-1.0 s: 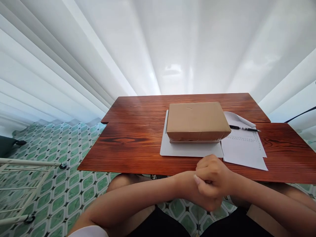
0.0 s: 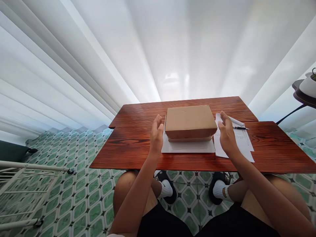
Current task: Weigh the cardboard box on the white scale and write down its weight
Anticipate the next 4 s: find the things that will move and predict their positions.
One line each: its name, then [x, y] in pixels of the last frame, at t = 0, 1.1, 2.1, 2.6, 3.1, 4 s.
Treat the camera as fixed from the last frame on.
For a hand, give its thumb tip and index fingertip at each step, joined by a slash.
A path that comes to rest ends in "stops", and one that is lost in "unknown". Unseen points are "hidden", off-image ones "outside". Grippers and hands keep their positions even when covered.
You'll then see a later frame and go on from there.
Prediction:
brown cardboard box: [191, 122] [192, 122] [144, 119] [132, 127] [135, 129] [135, 129]
left hand: [161, 124]/[159, 115] [168, 125]/[168, 117] [119, 129]/[121, 119] [108, 137]/[110, 128] [112, 138]/[113, 129] [108, 142]/[108, 130]
right hand: [219, 122]/[220, 112] [216, 124]/[210, 117] [167, 117]/[163, 109] [151, 122]/[148, 116] [154, 125]/[150, 119] [166, 127]/[163, 132]

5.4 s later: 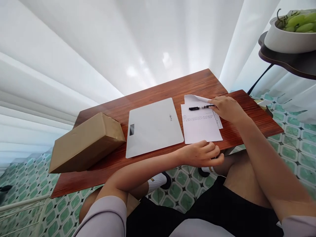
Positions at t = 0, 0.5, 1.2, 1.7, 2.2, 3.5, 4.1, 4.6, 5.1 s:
black pen: [201, 107] [201, 108] [222, 102] [232, 105] [232, 105] [230, 104] [209, 103] [203, 102] [197, 107]
left hand: [214, 158]/[220, 156] [210, 151]/[217, 147] [215, 136]/[219, 132] [214, 137]/[217, 131] [213, 137]/[218, 128] [214, 136]/[218, 129] [216, 137]/[218, 133] [217, 137]/[220, 133] [216, 142]/[217, 144]
right hand: [212, 106]/[207, 103] [211, 107]/[211, 107] [217, 105]/[224, 111] [210, 110]/[219, 114] [213, 110]/[219, 115] [213, 111]/[220, 115] [214, 104]/[215, 102] [213, 105]/[214, 103] [208, 104]/[212, 105]

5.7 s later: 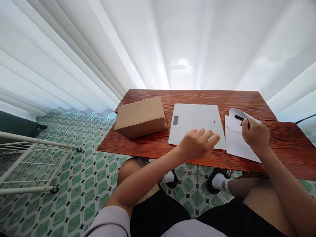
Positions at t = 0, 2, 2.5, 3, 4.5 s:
brown cardboard box: [141, 117] [145, 117] [141, 117] [142, 112] [204, 112]
left hand: [210, 140]/[213, 137] [120, 124]/[117, 117] [115, 125]/[113, 117] [116, 123]/[115, 111] [170, 123]/[176, 110]

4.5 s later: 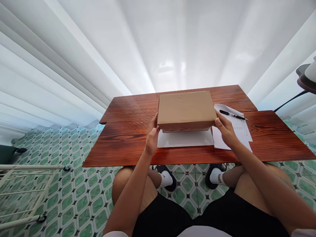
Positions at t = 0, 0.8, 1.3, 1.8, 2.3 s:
brown cardboard box: [187, 111] [186, 114] [186, 115] [186, 115] [180, 115]
left hand: [154, 127]/[159, 113] [157, 129]/[160, 115] [158, 128]/[160, 115] [158, 128]/[160, 115] [126, 128]/[134, 119]
right hand: [215, 118]/[211, 107] [213, 119]/[209, 109] [214, 119]/[209, 110] [213, 118]/[209, 110] [232, 114]/[221, 121]

